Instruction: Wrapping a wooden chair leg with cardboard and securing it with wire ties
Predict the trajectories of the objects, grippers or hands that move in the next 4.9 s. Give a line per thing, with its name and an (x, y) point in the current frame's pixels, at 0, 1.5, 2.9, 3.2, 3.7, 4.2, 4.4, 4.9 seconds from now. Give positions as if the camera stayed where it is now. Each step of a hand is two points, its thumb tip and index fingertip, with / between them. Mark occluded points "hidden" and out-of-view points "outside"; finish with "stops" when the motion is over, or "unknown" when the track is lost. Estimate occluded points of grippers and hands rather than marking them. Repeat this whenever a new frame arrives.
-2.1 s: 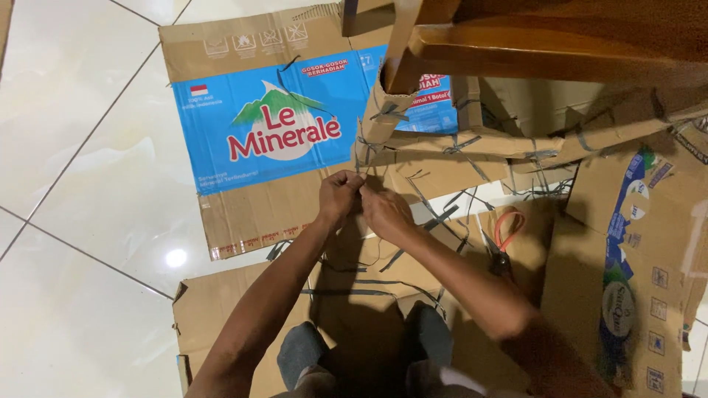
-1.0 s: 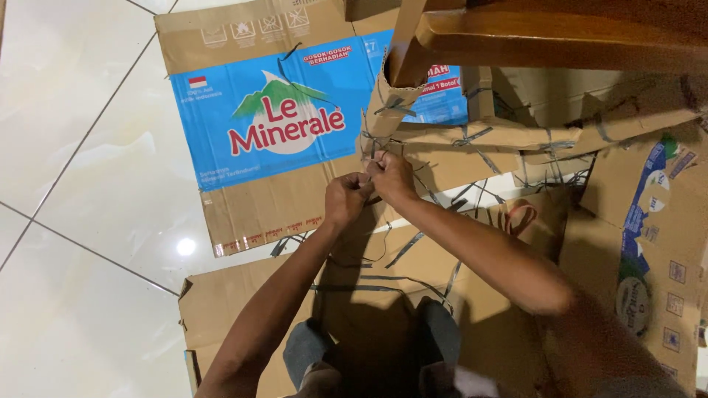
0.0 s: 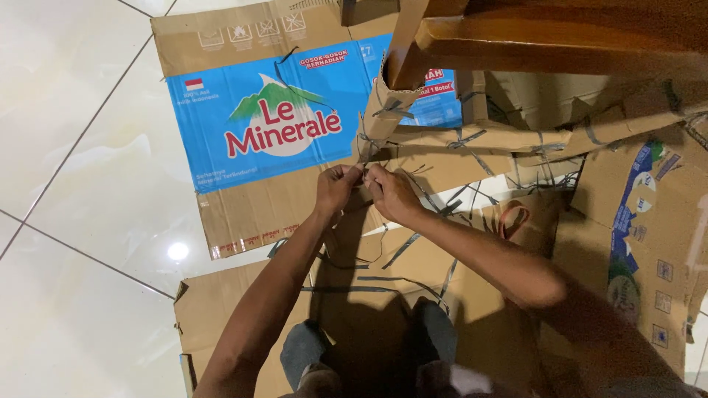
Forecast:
left hand: (360, 165)/(360, 174) (363, 170)/(361, 181) (356, 168)/(361, 160) (356, 164)/(348, 159) (348, 156)/(346, 165) (347, 138)/(345, 146) (343, 137)/(341, 147) (353, 149)/(349, 155)
right hand: (369, 181)/(368, 180) (370, 162)/(366, 163) (368, 168)/(364, 166) (370, 168)/(364, 165) (366, 168)/(365, 169) (380, 172)/(374, 169) (380, 174)/(373, 164) (379, 166)/(386, 174)

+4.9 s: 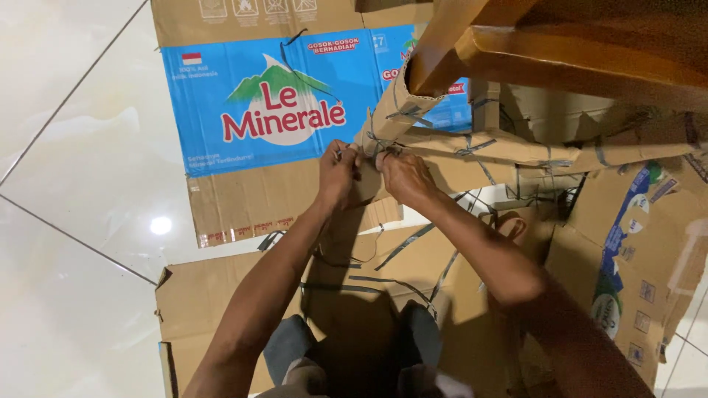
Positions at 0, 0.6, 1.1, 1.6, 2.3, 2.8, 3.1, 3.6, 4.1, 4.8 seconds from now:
left hand: (356, 145)/(352, 152) (360, 126)/(356, 133) (356, 129)/(355, 137) (345, 149)/(343, 158) (337, 143)/(352, 155) (355, 148)/(351, 158) (354, 150)/(357, 155) (357, 151)/(357, 157) (350, 155)/(355, 152) (357, 155)/(357, 149)
right hand: (381, 165)/(388, 174) (377, 170)/(376, 174) (383, 176)/(374, 174) (376, 169)/(364, 154) (362, 159)/(358, 155) (365, 159)/(364, 157) (361, 159)/(368, 159) (367, 158)/(368, 158) (366, 161)/(362, 155) (364, 163)/(362, 156)

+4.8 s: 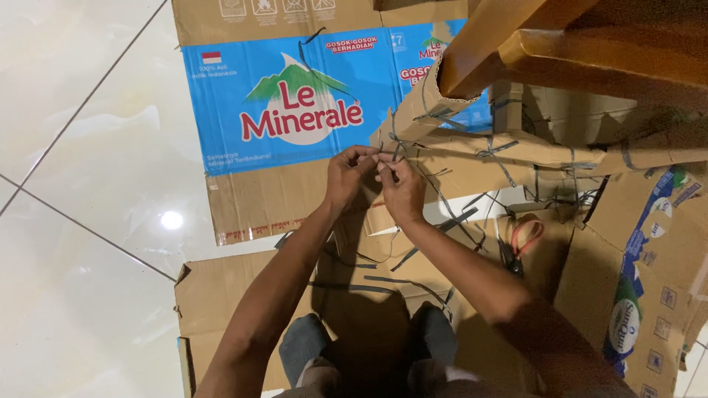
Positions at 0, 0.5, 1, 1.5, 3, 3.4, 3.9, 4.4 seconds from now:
right hand: (382, 165)/(380, 158) (386, 165)/(385, 160) (383, 165)/(381, 161) (389, 162)/(396, 167) (387, 159)/(387, 157) (389, 165)/(389, 166) (393, 173)/(389, 176) (392, 176)/(391, 181)

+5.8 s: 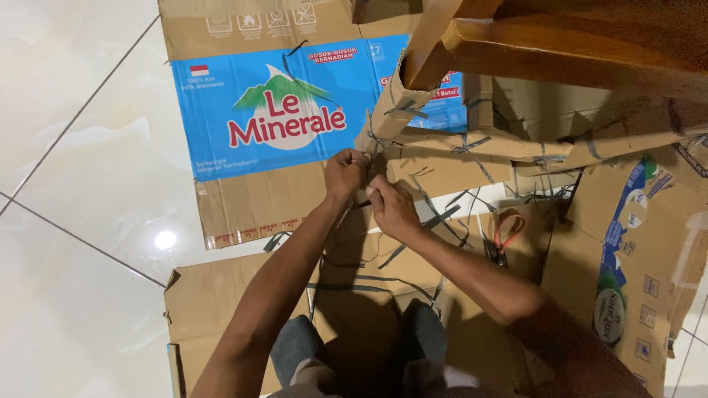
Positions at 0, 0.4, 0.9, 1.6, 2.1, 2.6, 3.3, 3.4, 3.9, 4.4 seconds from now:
wooden chair: (548, 46) (548, 46) (548, 46) (566, 42) (566, 23) (543, 34) (570, 5) outside (550, 1) (545, 32)
thin black tie: (368, 169) (366, 182) (380, 151) hidden hidden hidden hidden hidden hidden hidden
flattened blue Le Minerale cardboard box: (306, 118) (306, 118) (306, 118) (306, 118) (315, 121) (311, 120) (340, 148) (338, 157) (337, 169) (352, 186)
left hand: (366, 158)/(367, 162) (364, 158)/(363, 164) (362, 152)/(367, 114) (425, 127)/(412, 86) (423, 109)/(410, 70) (426, 120)/(431, 59) (447, 118)/(471, 94) (437, 116)/(454, 100) (329, 71)/(324, 54) (368, 30)/outside
right hand: (371, 189)/(373, 193) (360, 217)/(360, 218) (398, 173)/(397, 173) (555, 122)/(560, 110) outside outside/(675, 3) (479, 73)/(496, 74) (472, 94)/(487, 88) (469, 113)/(480, 99) (495, 138)/(506, 108)

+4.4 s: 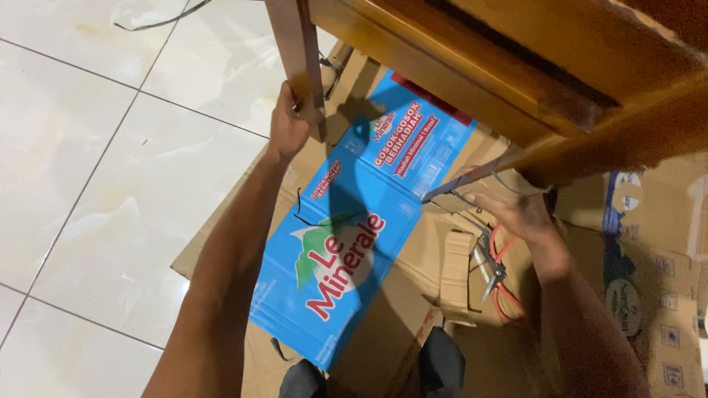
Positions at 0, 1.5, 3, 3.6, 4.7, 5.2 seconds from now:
wooden chair: (487, 72) (486, 79) (524, 88) stops
flattened blue Le Minerale cardboard box: (348, 232) (347, 229) (387, 220) stops
flattened brown SanQua cardboard box: (631, 260) (631, 260) (631, 260) (631, 260) outside (543, 255)
left hand: (324, 108)/(307, 84) (325, 108)/(304, 85) (416, 273)/(422, 262) (424, 279)/(427, 268) (426, 273)/(430, 263) (482, 272)/(464, 258)
right hand: (458, 194)/(462, 164) (472, 174)/(494, 214) (494, 300)/(509, 291) (540, 316)/(577, 293) (649, 351)/(655, 343) (483, 307)/(467, 307)

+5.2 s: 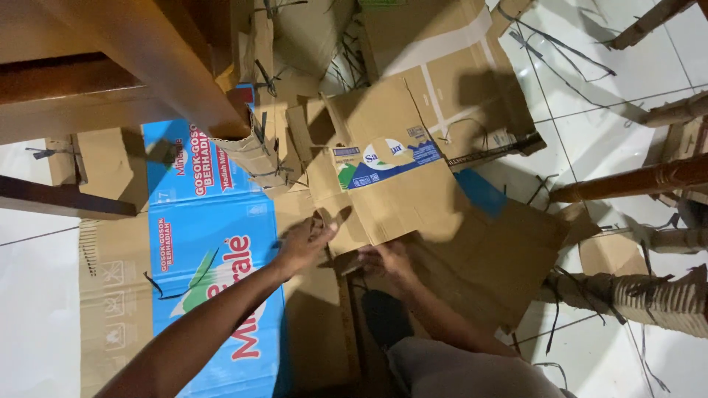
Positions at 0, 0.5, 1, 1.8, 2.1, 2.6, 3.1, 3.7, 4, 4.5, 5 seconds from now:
flattened brown SanQua cardboard box: (387, 166) (374, 165) (370, 163) (405, 158) (405, 156) (410, 150) (410, 143) (405, 135) stops
orange-handled scissors: (371, 247) (371, 247) (371, 247) (371, 247) (371, 247) (371, 247) (371, 247) (361, 230) (399, 222) (368, 250) (374, 235)
left hand: (330, 227)/(319, 222) (312, 230)/(312, 216) (308, 229)/(308, 219) (314, 230)/(312, 236) (314, 229)/(312, 232) (312, 217)/(311, 216) (324, 197)/(311, 192) (313, 202)/(305, 191) (302, 193)/(298, 190) (387, 262)/(382, 245) (393, 250)/(380, 233)
right hand: (372, 242)/(364, 251) (435, 208)/(474, 202) (437, 208)/(443, 182) (456, 223)/(460, 211) (440, 221)/(461, 204) (446, 225)/(456, 211) (418, 231)/(412, 240) (389, 257)/(388, 241) (435, 244)/(431, 241) (408, 283)/(403, 280) (383, 265)/(393, 244)

